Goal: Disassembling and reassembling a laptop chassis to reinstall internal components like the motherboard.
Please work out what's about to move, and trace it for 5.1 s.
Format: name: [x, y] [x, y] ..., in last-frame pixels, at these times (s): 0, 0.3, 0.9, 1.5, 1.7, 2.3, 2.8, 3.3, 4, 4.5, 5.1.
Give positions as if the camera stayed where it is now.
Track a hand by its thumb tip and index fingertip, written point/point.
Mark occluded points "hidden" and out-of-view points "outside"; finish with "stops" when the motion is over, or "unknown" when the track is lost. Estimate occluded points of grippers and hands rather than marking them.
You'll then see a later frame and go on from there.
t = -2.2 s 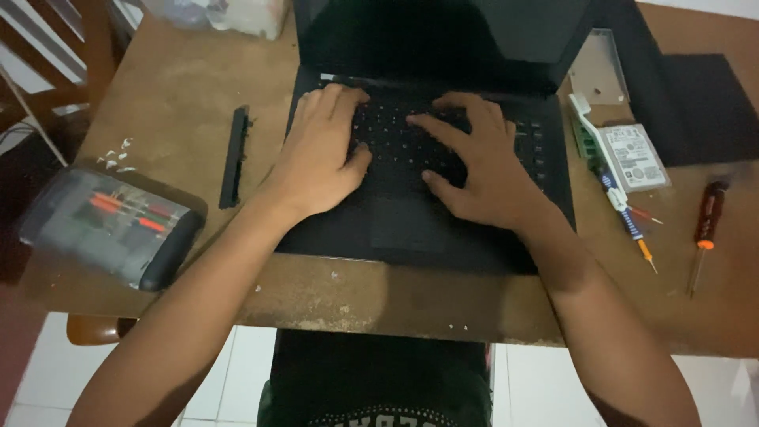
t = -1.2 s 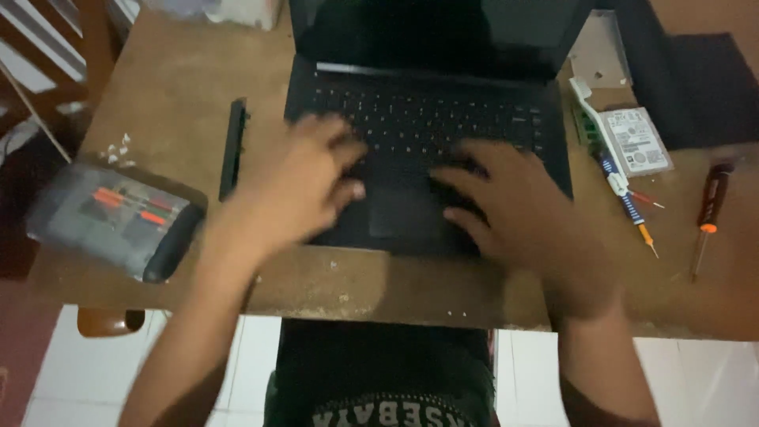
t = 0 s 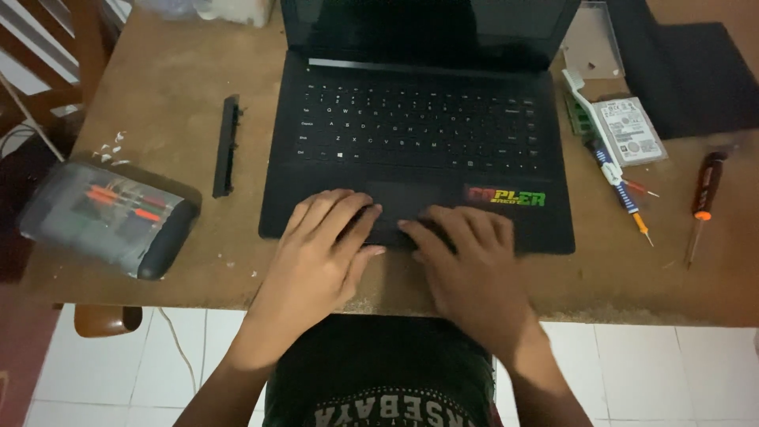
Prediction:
left hand: [380, 245]/[376, 209] [366, 245]/[373, 222] [346, 129]/[286, 69] [362, 127]/[285, 69] [351, 109]/[293, 65] [358, 130]/[311, 53] [381, 139]/[333, 65] [397, 110]/[366, 64] [398, 118]/[381, 57] [404, 121]/[389, 54] [400, 114]/[385, 54]
right hand: [422, 254]/[408, 228] [410, 254]/[392, 227] [499, 197]/[539, 129] [534, 104]/[537, 64] [564, 26]/[549, 21] [522, 88]/[521, 65] [464, 83]/[502, 103] [407, 87]/[412, 66] [450, 194]/[482, 114] [480, 223]/[514, 141] [567, 54]/[555, 46]

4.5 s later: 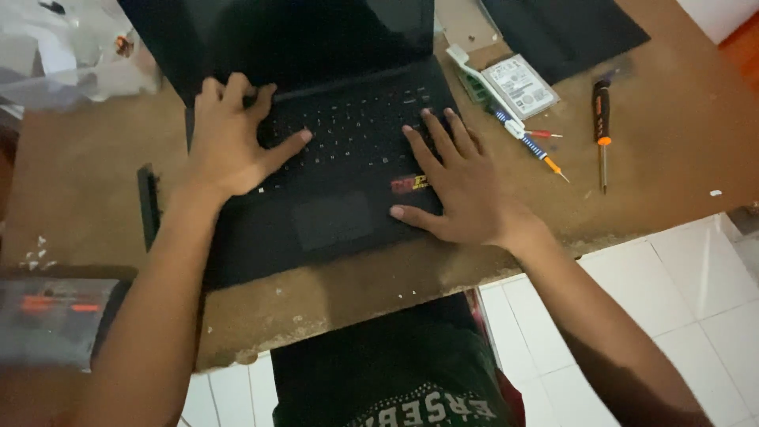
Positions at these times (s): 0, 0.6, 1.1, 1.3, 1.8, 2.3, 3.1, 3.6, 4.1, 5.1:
left hand: [306, 140]/[273, 83] [298, 134]/[269, 85] [294, 135]/[264, 88] [294, 134]/[264, 88] [295, 132]/[266, 84] [295, 129]/[263, 87] [261, 99]/[245, 88] [188, 117]/[172, 118] [174, 128]/[156, 113] [161, 173]/[171, 188]
right hand: [395, 211]/[404, 128] [427, 37]/[414, 34] [422, 18]/[406, 5] [418, 11]/[403, 16] [417, 72]/[408, 65] [430, 94]/[441, 82] [425, 89]/[418, 56] [250, 108]/[231, 87] [218, 107]/[223, 103] [192, 103]/[188, 102]

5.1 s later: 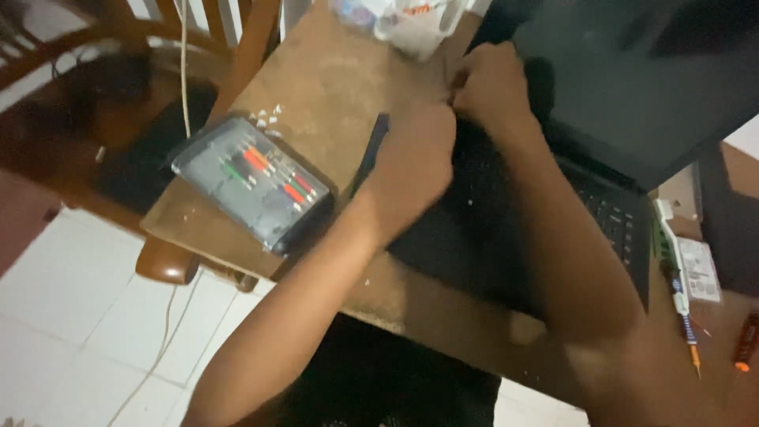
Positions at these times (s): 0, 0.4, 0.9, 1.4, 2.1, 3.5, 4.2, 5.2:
left hand: [439, 140]/[438, 157] [475, 245]/[419, 180] [464, 241]/[414, 178] [464, 237]/[422, 175] [473, 225]/[432, 170] [465, 92]/[465, 94] [521, 101]/[505, 99] [471, 94]/[475, 86]
right hand: [462, 95]/[459, 91] [410, 13]/[419, 32] [378, 27]/[376, 38] [457, 106]/[429, 110] [456, 107]/[433, 121] [610, 220]/[607, 197] [658, 188]/[654, 167] [665, 201]/[668, 190]

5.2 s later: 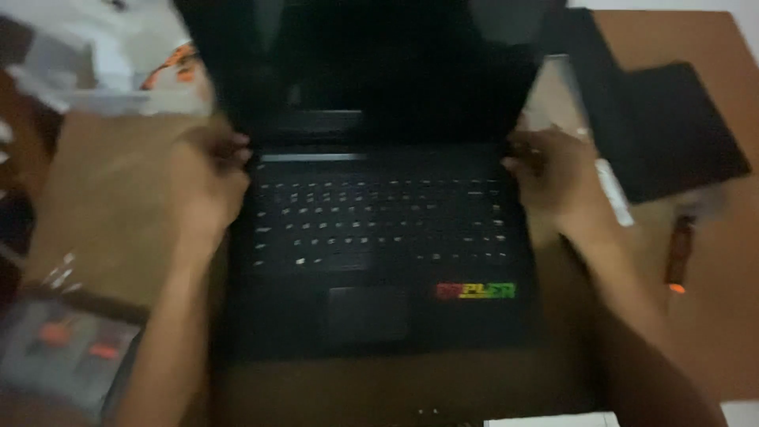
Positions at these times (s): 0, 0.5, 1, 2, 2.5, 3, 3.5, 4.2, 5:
black laptop: [379, 168] [379, 168] [379, 168] [379, 168] [370, 171] [392, 205] [334, 267] [230, 276] [249, 268]
left hand: [240, 156]/[244, 142] [242, 157]/[243, 151] [230, 157]/[240, 144] [221, 163]/[234, 154] [231, 164]/[233, 160] [262, 188]/[255, 200] [230, 256]/[212, 234] [187, 266]/[182, 262] [200, 266]/[184, 235]
right hand: [512, 163]/[515, 146] [506, 164]/[500, 139] [525, 195]/[500, 140] [531, 211]/[506, 141] [453, 222]/[485, 160] [470, 259]/[479, 194] [329, 365]/[328, 302] [198, 361]/[169, 300] [202, 357]/[168, 296]

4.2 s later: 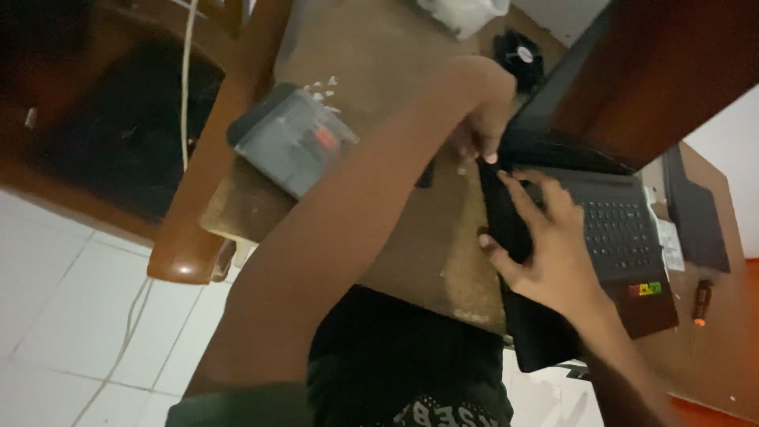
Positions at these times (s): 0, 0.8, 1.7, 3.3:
black laptop: [587, 178] [597, 179] stops
left hand: [492, 158]/[472, 153] [494, 164]/[472, 132] [497, 147]/[486, 131] [573, 161]/[516, 111]
right hand: [487, 239]/[500, 176] [494, 237]/[500, 173] [490, 188]/[502, 189] [556, 178]/[553, 157]

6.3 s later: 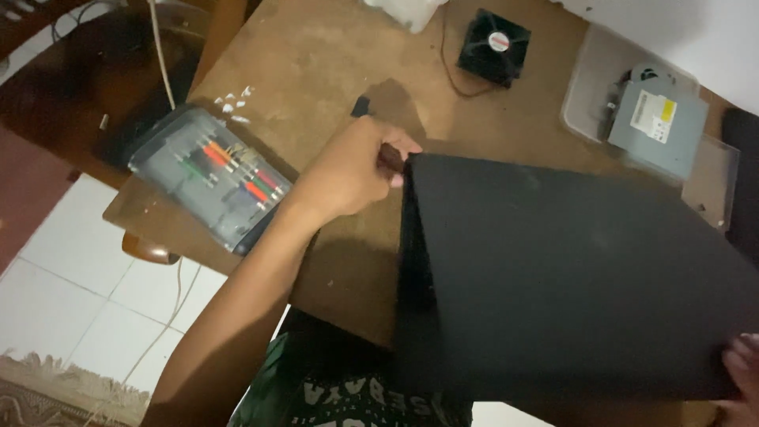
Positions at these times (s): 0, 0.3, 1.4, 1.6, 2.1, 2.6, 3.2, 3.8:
black laptop: [569, 279] [554, 282] [537, 290] [536, 303] [522, 335] [561, 359] outside outside
left hand: [393, 180]/[420, 161] [389, 169]/[414, 163] [484, 126]/[483, 129] [394, 211]/[384, 219] outside/[440, 389] unknown
right hand: [704, 401]/[719, 348] [682, 426]/[665, 383] [515, 201]/[501, 173] [407, 152]/[436, 170] [376, 164]/[413, 197] [549, 57]/[621, 125] unknown

